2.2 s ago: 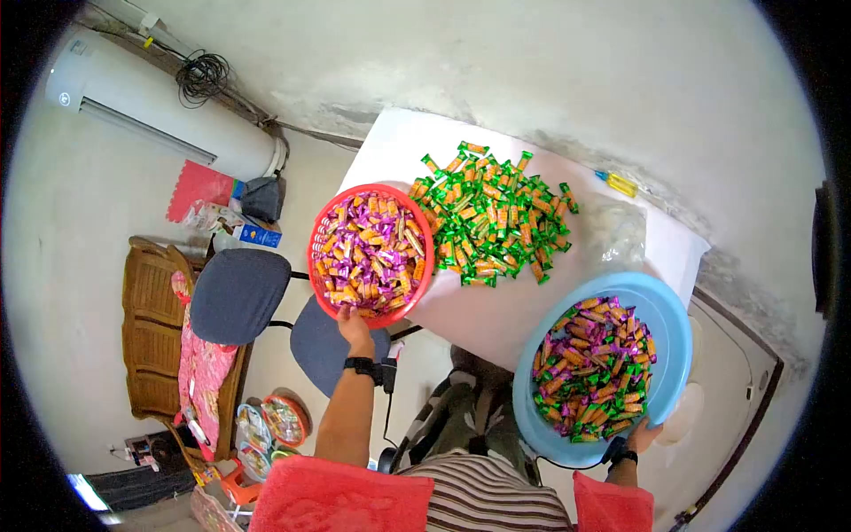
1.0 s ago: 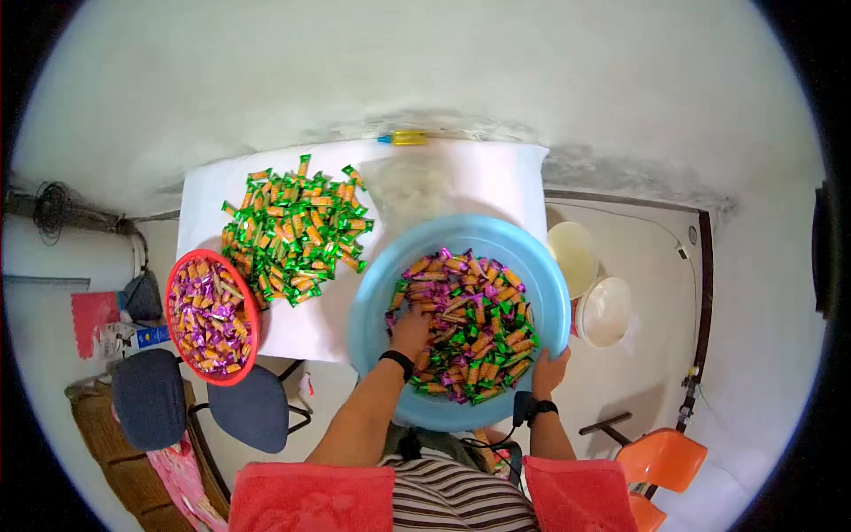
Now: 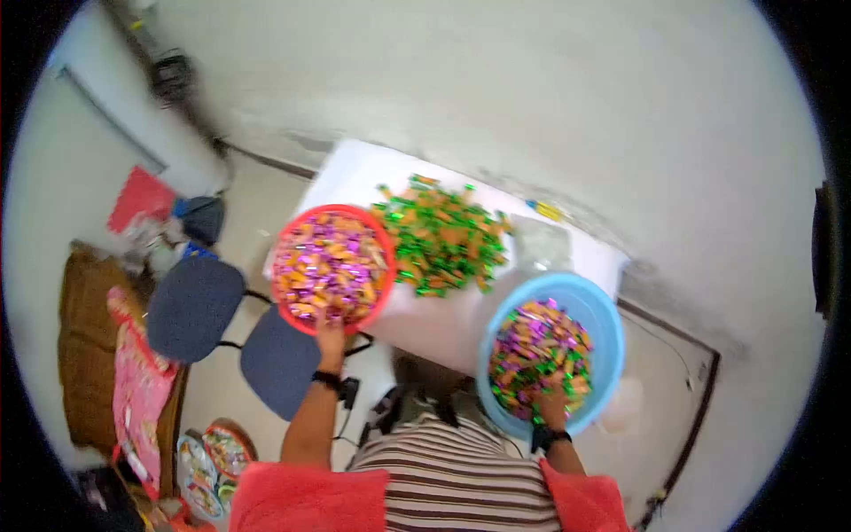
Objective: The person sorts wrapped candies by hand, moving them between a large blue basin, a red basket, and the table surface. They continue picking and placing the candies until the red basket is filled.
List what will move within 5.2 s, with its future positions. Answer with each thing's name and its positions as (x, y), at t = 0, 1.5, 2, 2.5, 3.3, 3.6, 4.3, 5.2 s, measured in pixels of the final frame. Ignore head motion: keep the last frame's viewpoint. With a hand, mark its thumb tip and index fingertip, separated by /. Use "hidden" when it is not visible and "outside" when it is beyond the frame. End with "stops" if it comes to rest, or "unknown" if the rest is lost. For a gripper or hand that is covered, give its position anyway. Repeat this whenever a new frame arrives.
purple-wrapped candy: hidden hidden hidden (484, 347) (301, 297) hidden hidden hidden
purple-wrapped candy: hidden hidden hidden hidden hidden hidden (502, 360) (439, 357)
left hand: (339, 315)/(329, 301) (344, 298)/(346, 293) (389, 331)/(390, 326) (474, 347)/(476, 342) (316, 296)/(309, 288) (385, 337)/(378, 323) (493, 364)/(494, 353) (437, 355)/(434, 348)
right hand: (537, 390)/(545, 381) (526, 342)/(533, 336) (540, 342)/(548, 337) (496, 357)/(498, 350) (532, 355)/(534, 345) (529, 354)/(531, 348) (512, 362)/(512, 355) (532, 348)/(534, 337)

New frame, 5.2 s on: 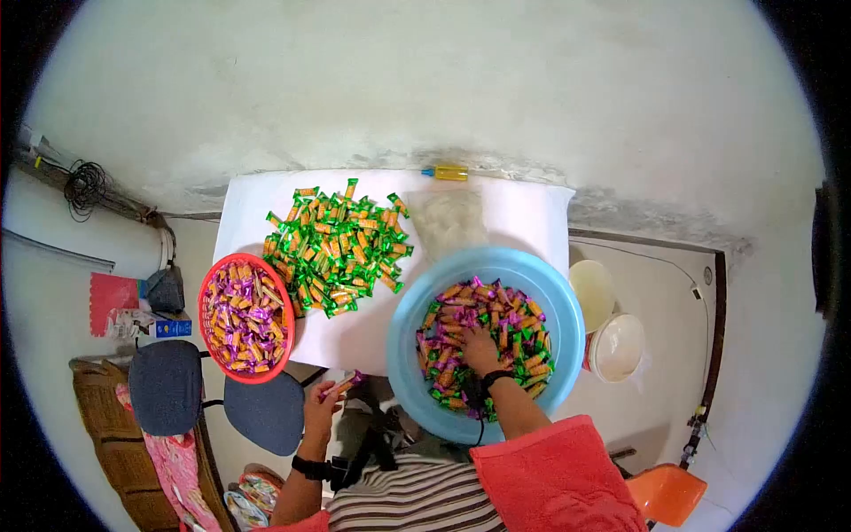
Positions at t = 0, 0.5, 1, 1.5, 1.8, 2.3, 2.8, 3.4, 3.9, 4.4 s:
purple-wrapped candy: (340, 387) (323, 382) (328, 378) (268, 357) (234, 339) hidden hidden hidden hidden hidden
purple-wrapped candy: hidden hidden (470, 343) (433, 346) (373, 358) (290, 368) (228, 351) hidden hidden hidden
purple-wrapped candy: hidden hidden hidden hidden hidden hidden hidden (452, 323) (357, 357) (236, 332)
left hand: (335, 387)/(334, 379) (317, 385)/(315, 384) (323, 381)/(322, 377) (264, 356)/(263, 350) (235, 338)/(232, 328) (281, 364)/(288, 359) (236, 345)/(228, 339) (347, 370)/(347, 359) (339, 358)/(342, 343) (236, 331)/(235, 322)
right hand: (465, 340)/(466, 326) (466, 327)/(469, 316) (473, 350)/(483, 339) (439, 356)/(448, 347) (385, 367)/(394, 356) (301, 371)/(305, 364) (445, 351)/(453, 342) (457, 320)/(461, 321) (372, 346)/(373, 348) (367, 339)/(370, 336)

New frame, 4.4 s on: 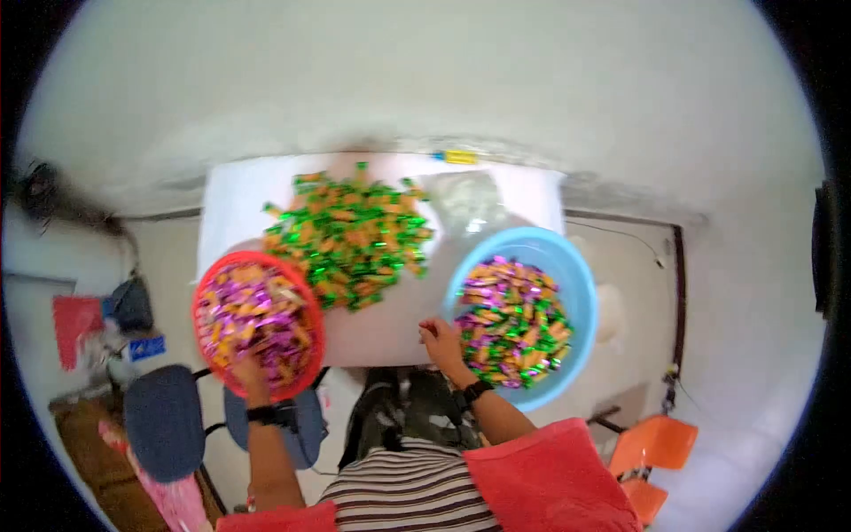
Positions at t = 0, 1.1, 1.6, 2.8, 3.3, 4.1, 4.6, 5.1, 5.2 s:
purple-wrapped candy: hidden (465, 335) (375, 348) hidden hidden hidden hidden hidden hidden
purple-wrapped candy: hidden hidden hidden (460, 343) (268, 336) hidden hidden hidden hidden
purple-wrapped candy: hidden hidden hidden hidden hidden (476, 337) (464, 343) (236, 332) (234, 327)
left hand: (246, 343)/(242, 333) (447, 344)/(444, 329) (351, 349)/(349, 333) (452, 344)/(449, 332) (263, 338)/(261, 333) (381, 356)/(370, 341) (456, 351)/(454, 340) (238, 335)/(236, 333) (232, 334)/(230, 330)
right hand: (419, 327)/(420, 325) (484, 334)/(481, 325) (401, 341)/(395, 336) (471, 340)/(472, 331) (476, 306)/(478, 300) (484, 343)/(486, 327) (484, 332)/(478, 328) (471, 340)/(472, 330) (469, 339)/(471, 328)

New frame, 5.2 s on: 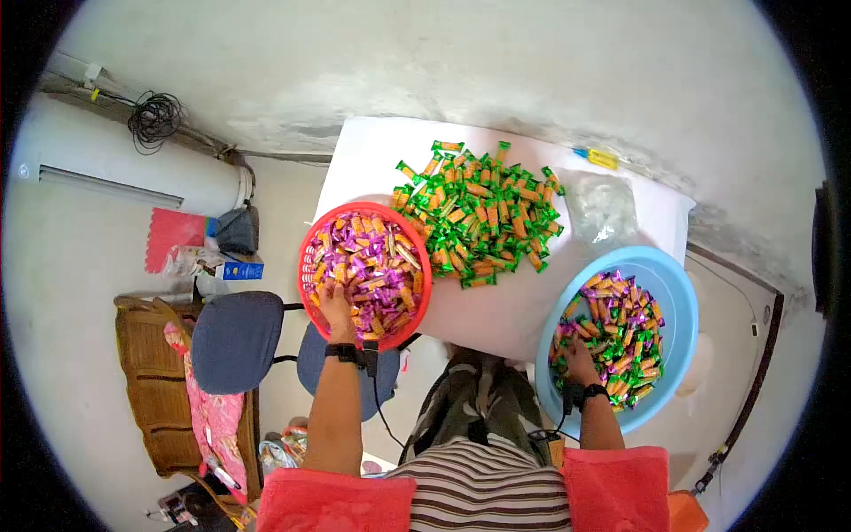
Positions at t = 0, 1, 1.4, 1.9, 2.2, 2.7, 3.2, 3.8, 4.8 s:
purple-wrapped candy: hidden (559, 346) (335, 303) hidden hidden hidden hidden hidden hidden
purple-wrapped candy: hidden hidden hidden (617, 315) (539, 344) (399, 298) hidden hidden hidden
left hand: (336, 278)/(334, 274) (554, 336)/(553, 328) (332, 303)/(334, 297) (327, 295)/(324, 289) (505, 338)/(505, 318) (397, 305)/(398, 299) (334, 298)/(339, 292) (540, 354)/(540, 330) (318, 301)/(311, 293)
right hand: (565, 348)/(570, 337) (579, 346)/(579, 338) (600, 300)/(607, 293) (617, 320)/(622, 317) (561, 349)/(558, 340) (592, 333)/(597, 325) (598, 298)/(606, 297) (560, 364)/(568, 352) (558, 328)/(565, 333)

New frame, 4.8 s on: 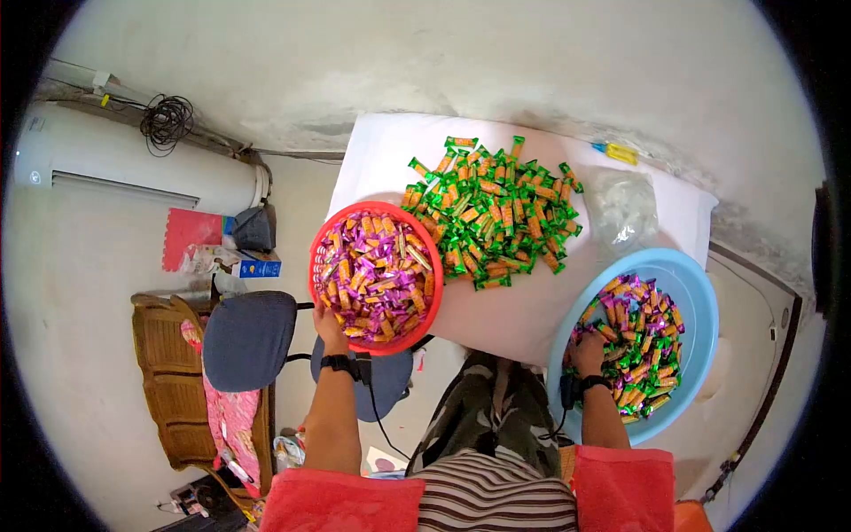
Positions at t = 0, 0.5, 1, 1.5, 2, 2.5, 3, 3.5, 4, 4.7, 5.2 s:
purple-wrapped candy: hidden (588, 342) (451, 305) hidden hidden hidden hidden hidden hidden hidden hidden
purple-wrapped candy: hidden hidden hidden (646, 294) (563, 348) (344, 315) hidden hidden hidden hidden hidden
purple-wrapped candy: hidden hidden hidden hidden hidden hidden (627, 299) (552, 344) (331, 308) hidden hidden
purple-wrapped candy: hidden hidden hidden hidden hidden hidden hidden hidden hidden (611, 309) (563, 336)
purple-wrapped candy: hidden hidden hidden hidden hidden hidden hidden hidden hidden (624, 312) (591, 334)
left hand: (328, 302)/(322, 293) (529, 341)/(528, 320) (435, 315)/(435, 307) (338, 318)/(333, 313) (544, 354)/(544, 335) (347, 319)/(345, 316) (367, 321)/(364, 314) (547, 349)/(549, 332) (340, 308)/(335, 301) (530, 342)/(533, 323) (547, 319)/(546, 310)
right hand: (574, 333)/(581, 339) (584, 349)/(591, 345) (613, 305)/(618, 300) (638, 294)/(641, 287) (568, 347)/(589, 324) (603, 291)/(609, 278) (617, 296)/(615, 292) (563, 360)/(562, 342) (612, 305)/(618, 305) (611, 317)/(619, 314) (583, 340)/(584, 332)

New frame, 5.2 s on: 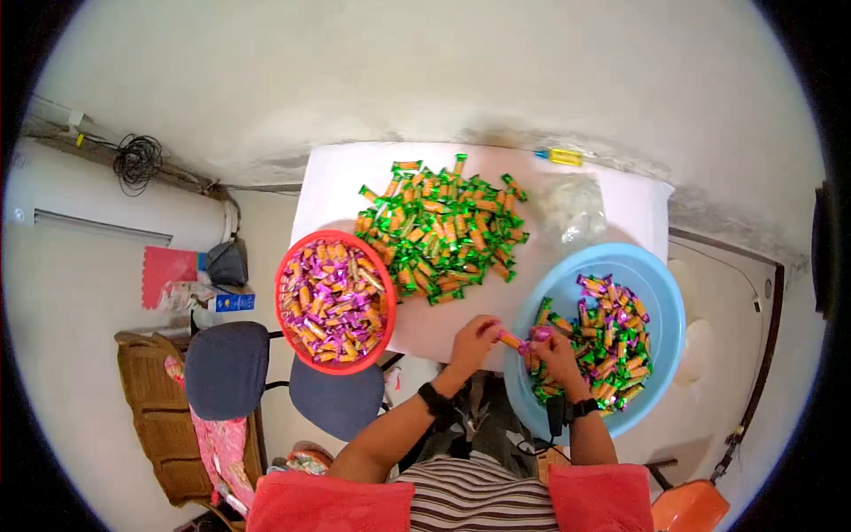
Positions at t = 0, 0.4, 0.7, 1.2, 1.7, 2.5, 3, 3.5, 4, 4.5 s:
purple-wrapped candy: (512, 340) (333, 344) hidden hidden hidden hidden hidden hidden hidden hidden
purple-wrapped candy: (541, 335) (534, 333) (467, 358) (334, 307) hidden hidden hidden hidden hidden hidden
purple-wrapped candy: hidden hidden hidden hidden (595, 309) (518, 343) (345, 309) hidden hidden hidden
purple-wrapped candy: hidden hidden hidden hidden hidden hidden hidden (608, 297) (520, 351) (338, 315)
left hand: (493, 325)/(492, 317) (344, 339)/(340, 333) (409, 357)/(405, 343) (348, 303)/(344, 301) (389, 341)/(382, 334) (508, 347)/(505, 330) (355, 305)/(355, 300) (444, 348)/(441, 337) (512, 349)/(513, 337) (332, 315)/(331, 309)
right hand: (533, 342)/(534, 334) (533, 331)/(530, 326) (467, 360)/(472, 332) (498, 345)/(503, 329) (590, 317)/(602, 304) (532, 348)/(532, 332) (599, 308)/(603, 293) (605, 300)/(618, 292) (533, 359)/(538, 347) (635, 312)/(641, 304)

